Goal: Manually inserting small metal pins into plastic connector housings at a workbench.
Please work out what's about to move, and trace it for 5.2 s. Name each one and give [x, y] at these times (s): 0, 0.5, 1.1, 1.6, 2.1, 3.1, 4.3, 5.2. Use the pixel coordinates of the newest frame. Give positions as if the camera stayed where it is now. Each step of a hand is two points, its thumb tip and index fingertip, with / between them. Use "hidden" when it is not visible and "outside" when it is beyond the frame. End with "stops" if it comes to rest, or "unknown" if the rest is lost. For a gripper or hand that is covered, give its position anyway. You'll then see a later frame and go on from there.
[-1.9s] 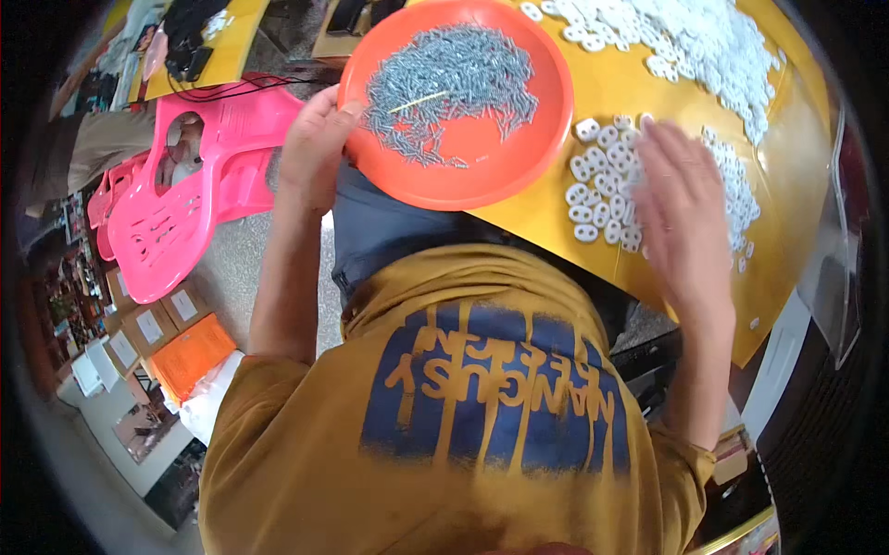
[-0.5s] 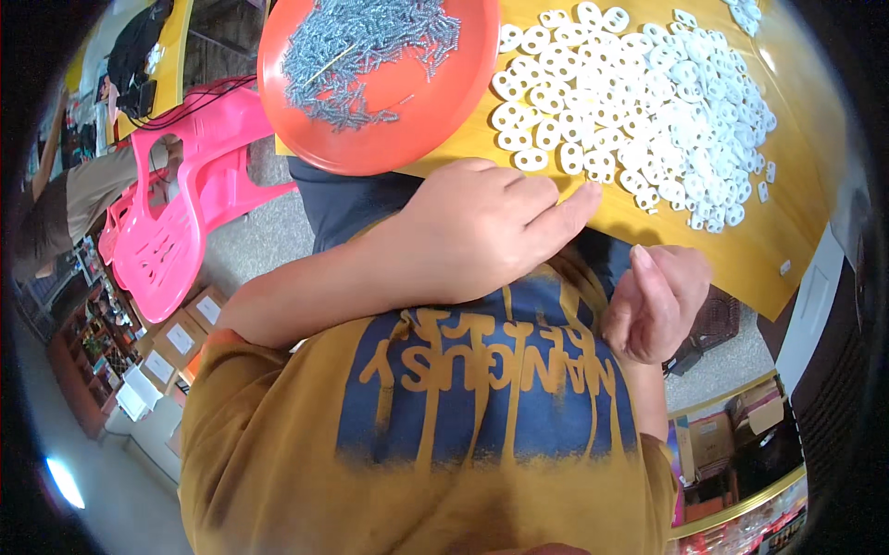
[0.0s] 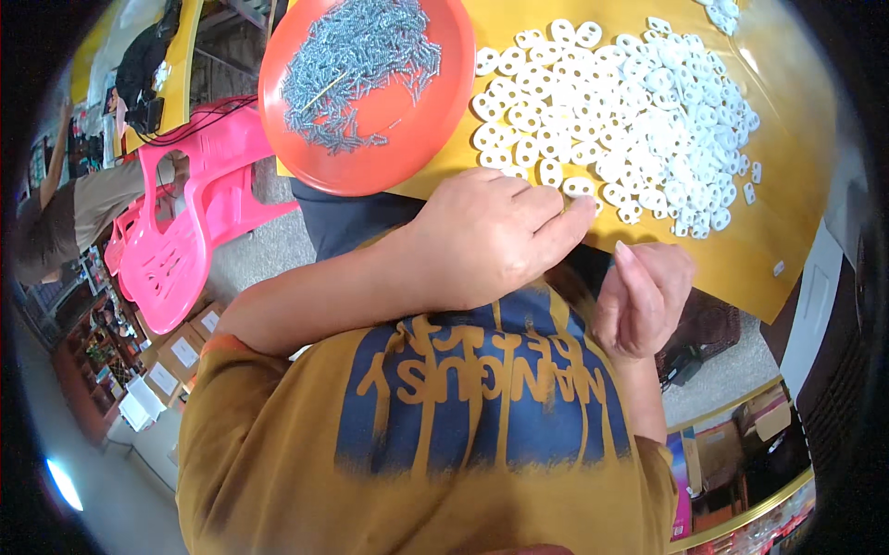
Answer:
small white plastic insert: hidden hidden [485, 235] [405, 232] [371, 211] [271, 150] hidden [342, 190]
left hand: [545, 238]/[588, 206] [588, 225]/[599, 204] [479, 249]/[479, 234] [395, 239]/[404, 222] [402, 220]/[413, 198] [275, 172]/[263, 131] [340, 171]/[336, 148] [324, 211]/[341, 170]
right hand: [623, 262]/[626, 246] [632, 268]/[639, 245] [539, 132]/[507, 88] [414, 84]/[401, 65] [424, 80]/[412, 74] [310, 75]/[342, 27] [408, 129]/[422, 131] [396, 192]/[390, 167]

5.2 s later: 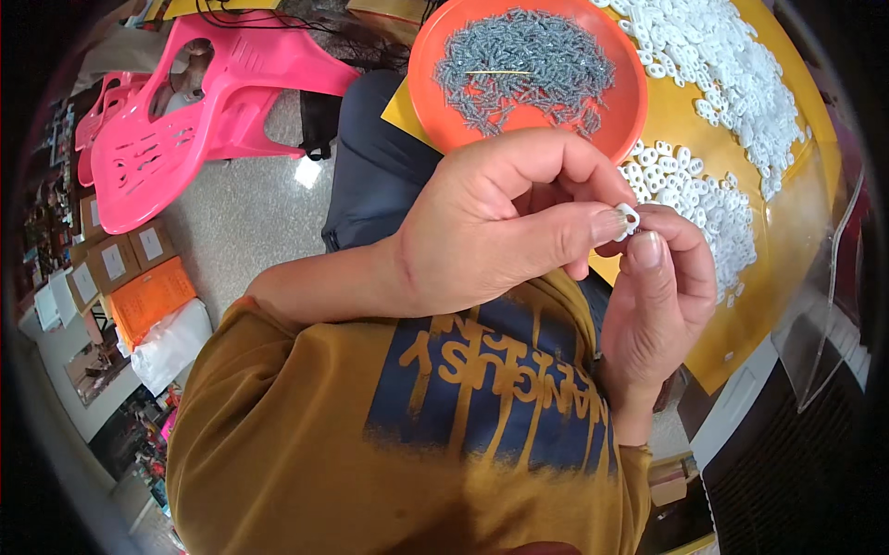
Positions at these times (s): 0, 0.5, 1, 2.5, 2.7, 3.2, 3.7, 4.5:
small white plastic insert: [628, 219] [622, 211] [619, 218] [594, 196] [600, 197] [607, 212] [601, 209] [568, 207]
small metal spring: hidden [630, 224] [625, 232] [609, 210] [612, 203] [619, 218] [604, 216] [582, 213]
left hand: [604, 222]/[621, 201] [602, 212]/[615, 193] [598, 231]/[608, 208] [587, 194]/[587, 179] [594, 193]/[594, 179] [602, 202]/[601, 189] [588, 207]/[594, 198] [560, 202]/[564, 196]
right hand: [644, 238]/[643, 219] [641, 230]/[640, 215] [621, 243]/[625, 229] [608, 231]/[617, 216] [654, 280]/[671, 270] [655, 305]/[667, 303] [656, 289]/[667, 285] [655, 277]/[668, 270]

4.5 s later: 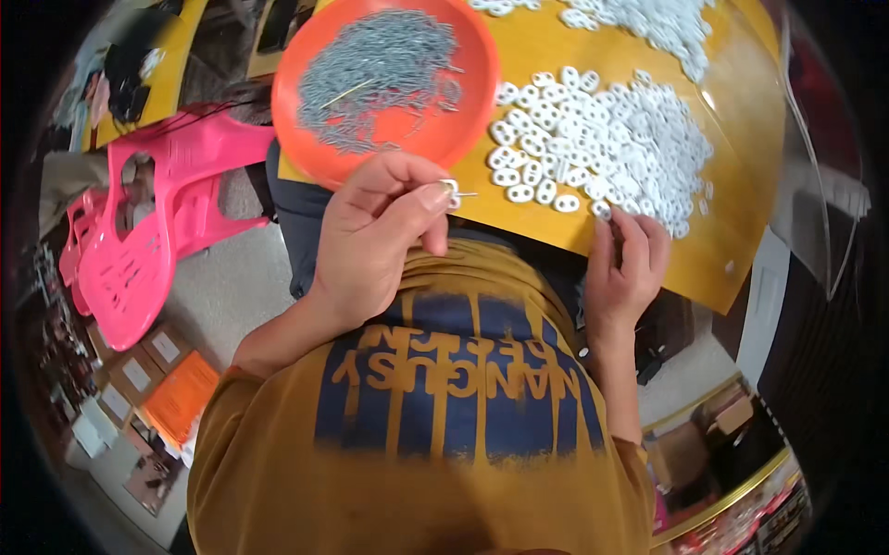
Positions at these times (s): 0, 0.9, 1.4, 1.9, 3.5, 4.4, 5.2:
small white plastic insert: [450, 194] [533, 205] [531, 205] [540, 217] [542, 227] [548, 223] [526, 219]
small metal spring: [467, 194] hidden hidden hidden [553, 218] hidden [543, 213]
white oval plastic housing: [601, 210] [628, 248] [602, 217] [592, 226] [573, 232] [572, 217] [573, 204]
left hand: [438, 193]/[443, 186] [510, 190]/[528, 157] [514, 204]/[537, 183] [525, 212]/[548, 190] [523, 228]/[545, 204] [530, 225]/[550, 196] [503, 217]/[534, 200]
right hand: [611, 224]/[620, 213] [631, 263]/[629, 246] [620, 232]/[608, 183] [621, 242]/[590, 196] [560, 260]/[587, 220] [569, 245]/[579, 192] [565, 232]/[583, 187]

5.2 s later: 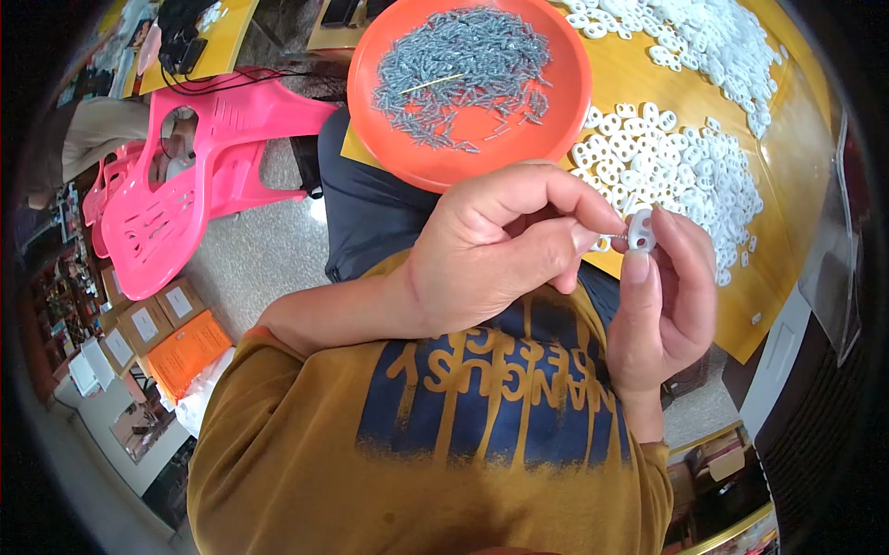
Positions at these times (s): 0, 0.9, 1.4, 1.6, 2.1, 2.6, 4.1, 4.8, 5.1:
small white plastic insert: [599, 240] [592, 244] [586, 221] [589, 227] [588, 227] [591, 236] [598, 260] [608, 264] [607, 269]
white oval plastic housing: [640, 232] [616, 228] [629, 233] [626, 237] [619, 241] [614, 246] [615, 257] [622, 255] [627, 261]
left hand: [577, 235]/[609, 223] [568, 243]/[589, 227] [580, 224]/[583, 224] [584, 231]/[586, 230] [582, 228]/[584, 226] [584, 236]/[585, 233] [588, 260]/[609, 212] [591, 272]/[626, 223] [587, 275]/[626, 228]
right hand: [627, 257]/[653, 217] [614, 254]/[629, 207] [620, 264]/[640, 218] [616, 268]/[639, 220] [605, 265]/[632, 235] [602, 268]/[632, 238] [620, 283]/[627, 236] [639, 278]/[636, 242] [631, 287]/[638, 251]

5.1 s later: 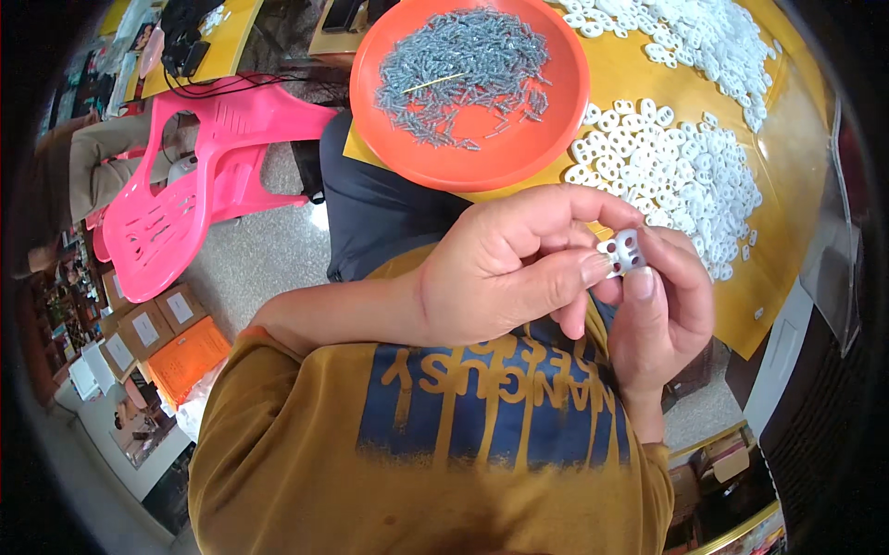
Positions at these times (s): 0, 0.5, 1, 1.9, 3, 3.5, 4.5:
small white plastic insert: [610, 258] [607, 248] [606, 254] [606, 268] [614, 271] [617, 264] [627, 247]
left hand: [591, 263]/[628, 218] [588, 253]/[622, 205] [590, 268]/[621, 219] [575, 280]/[613, 226] [587, 287]/[612, 235] [588, 278]/[616, 237] [601, 246]/[624, 228]
right hand: [635, 276]/[640, 238] [632, 276]/[638, 233] [622, 275]/[633, 231] [595, 295]/[623, 226] [618, 296]/[620, 235] [630, 291]/[625, 238] [620, 262]/[637, 225]

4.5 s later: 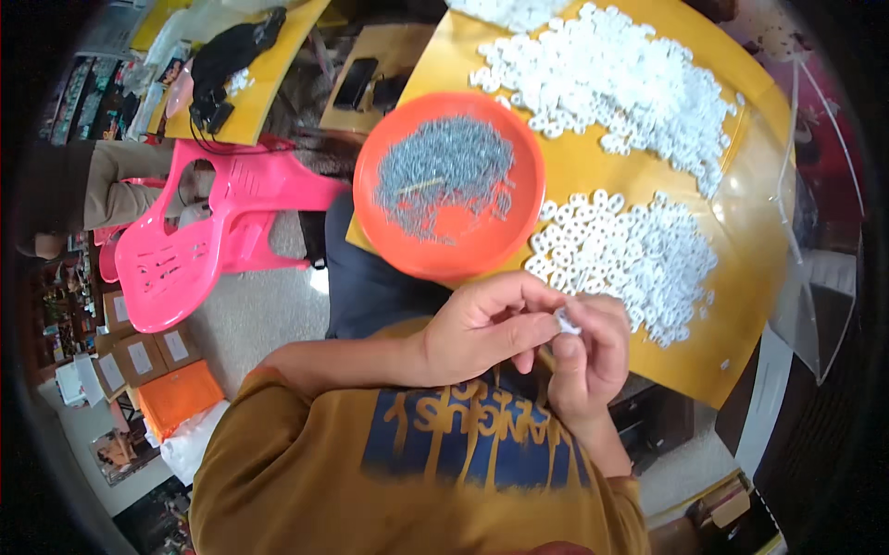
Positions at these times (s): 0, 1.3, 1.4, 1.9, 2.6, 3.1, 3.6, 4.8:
small white plastic insert: hidden [626, 332] [626, 332] [626, 332] hidden hidden [500, 348] [461, 328]
left hand: [541, 325]/[563, 309] [594, 206]/[597, 195] [598, 204]/[600, 194] [624, 207]/[629, 196] [606, 343]/[609, 335] [607, 346]/[618, 338] [493, 346]/[509, 337] [458, 329]/[470, 318]
right hand: [558, 336]/[571, 306] [645, 359]/[652, 339] [652, 356]/[659, 336] [698, 369]/[706, 351] [697, 360]/[704, 346] [698, 360]/[705, 343] [508, 253]/[504, 240] [480, 228]/[481, 226]

